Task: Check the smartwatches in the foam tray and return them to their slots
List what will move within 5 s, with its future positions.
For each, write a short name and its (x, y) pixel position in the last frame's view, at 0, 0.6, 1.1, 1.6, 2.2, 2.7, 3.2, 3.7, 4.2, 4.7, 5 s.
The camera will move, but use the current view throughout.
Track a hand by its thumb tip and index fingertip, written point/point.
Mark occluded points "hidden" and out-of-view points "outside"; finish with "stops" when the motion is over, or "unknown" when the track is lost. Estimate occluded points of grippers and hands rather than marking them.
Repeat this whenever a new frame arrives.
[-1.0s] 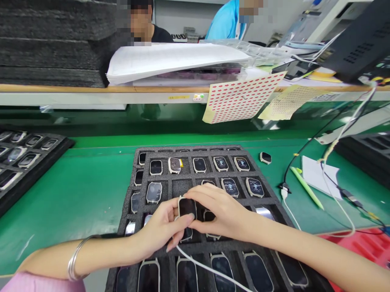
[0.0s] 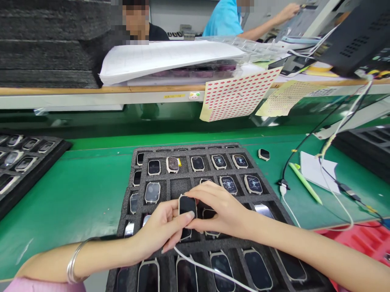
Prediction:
silver smartwatch: (187, 207) (183, 202) (187, 207) (186, 206) (185, 209) (186, 209) (188, 202) (188, 187) (196, 187) (190, 190) (187, 194)
left hand: (194, 212)/(191, 219) (185, 200)/(191, 213) (191, 213)/(194, 219) (193, 207)/(193, 210) (195, 212)/(193, 210) (197, 212)/(196, 210) (198, 206)/(198, 213) (198, 196)/(198, 191) (196, 196)/(200, 192) (199, 203)/(199, 191) (196, 199)/(197, 190)
right hand: (189, 223)/(186, 200) (189, 200)/(179, 188) (196, 222)/(180, 198) (187, 220)/(179, 195) (186, 225)/(179, 198) (201, 247)/(189, 201) outside (204, 227)/(195, 193) (194, 202)/(190, 180) (193, 197)/(184, 181) (186, 200)/(182, 185)

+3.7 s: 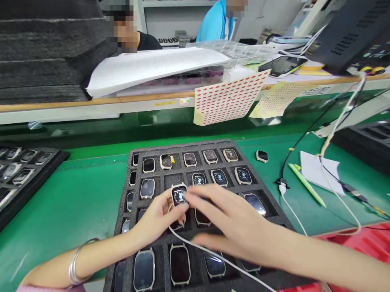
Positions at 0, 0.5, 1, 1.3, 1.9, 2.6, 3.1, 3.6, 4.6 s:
black charging dock with white cable: hidden (178, 195) hidden hidden hidden hidden hidden (178, 203) hidden
silver smartwatch: (179, 195) (188, 195) (182, 198) (179, 202) (178, 203) (178, 210) (179, 209) (185, 182) hidden
silver smartwatch: (147, 188) (147, 188) (147, 188) (147, 188) (147, 188) (147, 188) (147, 188) (147, 188) (153, 217)
left hand: (189, 205)/(190, 199) (188, 205)/(193, 200) (190, 212)/(191, 199) (188, 208)/(189, 198) (187, 209)/(189, 202) (183, 220)/(189, 218) (186, 218)/(188, 212) (189, 220)/(191, 204) (168, 247)/(163, 229)
right hand: (194, 239)/(185, 203) (185, 212)/(181, 189) (186, 205)/(176, 189) (178, 209)/(174, 193) (179, 213)/(172, 193) (188, 211)/(174, 198) (189, 211)/(173, 196) (182, 192)/(175, 175) (156, 225)/(158, 208)

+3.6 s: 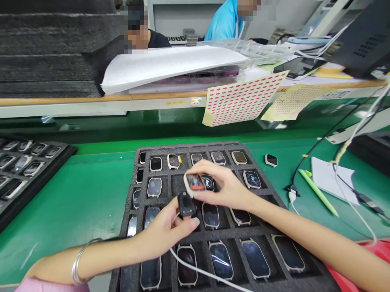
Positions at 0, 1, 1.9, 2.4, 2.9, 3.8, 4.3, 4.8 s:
black charging dock with white cable: (186, 204) hidden hidden hidden hidden hidden (165, 258) (158, 264)
silver smartwatch: (195, 183) hidden (179, 184) stops
silver smartwatch: (155, 187) (162, 217) (167, 227) (166, 229) (165, 230) (165, 234) (153, 186) (152, 187)
left hand: (198, 222)/(199, 206) (176, 248)/(171, 229) (177, 241)/(178, 220) (174, 235)/(175, 233) (178, 240)/(172, 235) (174, 239)/(173, 232) outside/(174, 273) (168, 288)/(168, 270)
right hand: (192, 193)/(185, 175) (165, 225)/(167, 208) (177, 230)/(168, 221) (169, 238)/(168, 222) (170, 239)/(166, 223) (171, 244)/(163, 227) (149, 200)/(151, 187) (153, 228)/(154, 218)

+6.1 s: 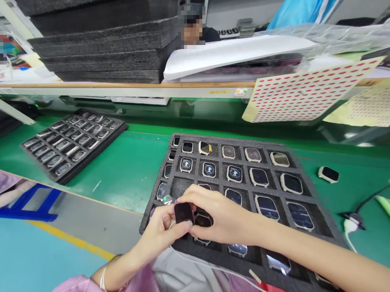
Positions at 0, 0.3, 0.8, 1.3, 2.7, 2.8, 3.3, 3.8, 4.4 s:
purple smartwatch: (183, 213) (184, 213) (185, 215) (190, 183) (182, 191) stops
silver smartwatch: (204, 189) (204, 189) (204, 189) (204, 189) (199, 214) (199, 216) (199, 220) (199, 222) (201, 223)
left hand: (192, 221)/(192, 219) (191, 222)/(193, 223) (192, 223)/(192, 221) (204, 248)/(201, 224) (206, 223)/(202, 221) (206, 223)/(202, 220) (205, 227)/(205, 224) (205, 230)/(205, 226) (207, 229)/(207, 229)
right hand: (192, 226)/(179, 207) (188, 231)/(179, 206) (189, 228)/(179, 206) (189, 199)/(186, 181) (203, 225)/(195, 210) (202, 227)/(195, 210) (202, 237)/(195, 211) (201, 234)/(196, 213) (202, 237)/(198, 215)

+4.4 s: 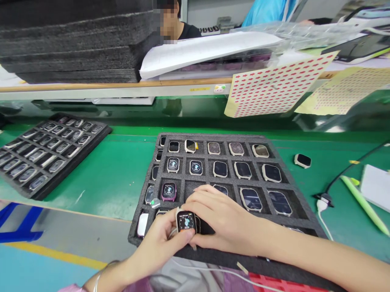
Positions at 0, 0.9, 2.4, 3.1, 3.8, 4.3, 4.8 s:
silver smartwatch: (186, 222) (198, 176) stops
silver smartwatch: (221, 191) (223, 197) (208, 224) (201, 221) (200, 220) (203, 193) (205, 195)
left hand: (194, 227)/(194, 227) (219, 240)/(215, 226) (215, 244)/(216, 222) (212, 231)/(211, 226) (211, 231)/(212, 231) (212, 199)/(210, 203) (214, 201)/(214, 199)
right hand: (188, 236)/(184, 215) (219, 205)/(226, 194) (207, 223)/(195, 217) (199, 213)/(195, 208) outside/(196, 270) (220, 265)/(212, 256) (206, 207)/(200, 188)

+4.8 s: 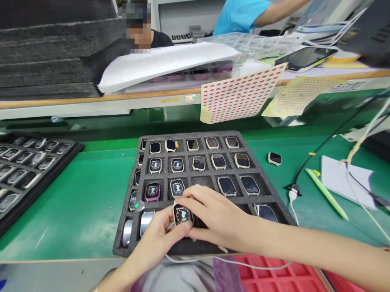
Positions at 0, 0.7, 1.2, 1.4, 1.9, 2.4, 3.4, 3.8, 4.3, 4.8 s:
black charging dock with white cable: hidden (181, 212) (182, 210) (196, 211) (199, 212) hidden hidden hidden (203, 219) (205, 220)
silver smartwatch: (183, 215) (192, 203) (202, 187) stops
silver smartwatch: (227, 186) (227, 186) (228, 188) (227, 187) (210, 220) (203, 219) (205, 222) (207, 225) (233, 190) (231, 188)
left hand: (192, 221)/(193, 217) (197, 231)/(196, 210) (194, 221)/(193, 211) (208, 223)/(208, 216) (221, 234)/(218, 214) (215, 225)/(215, 221) (217, 228)/(216, 225) (219, 231)/(216, 230) (213, 221)/(214, 227) (218, 231)/(215, 216)
right hand: (185, 229)/(177, 207) (194, 215)/(187, 193) (229, 194)/(224, 182) (232, 195)/(227, 181) (217, 232)/(208, 212) (205, 229)/(199, 211) (206, 237)/(202, 213) (207, 237)/(204, 216) (230, 207)/(226, 187) (258, 196)/(251, 182)

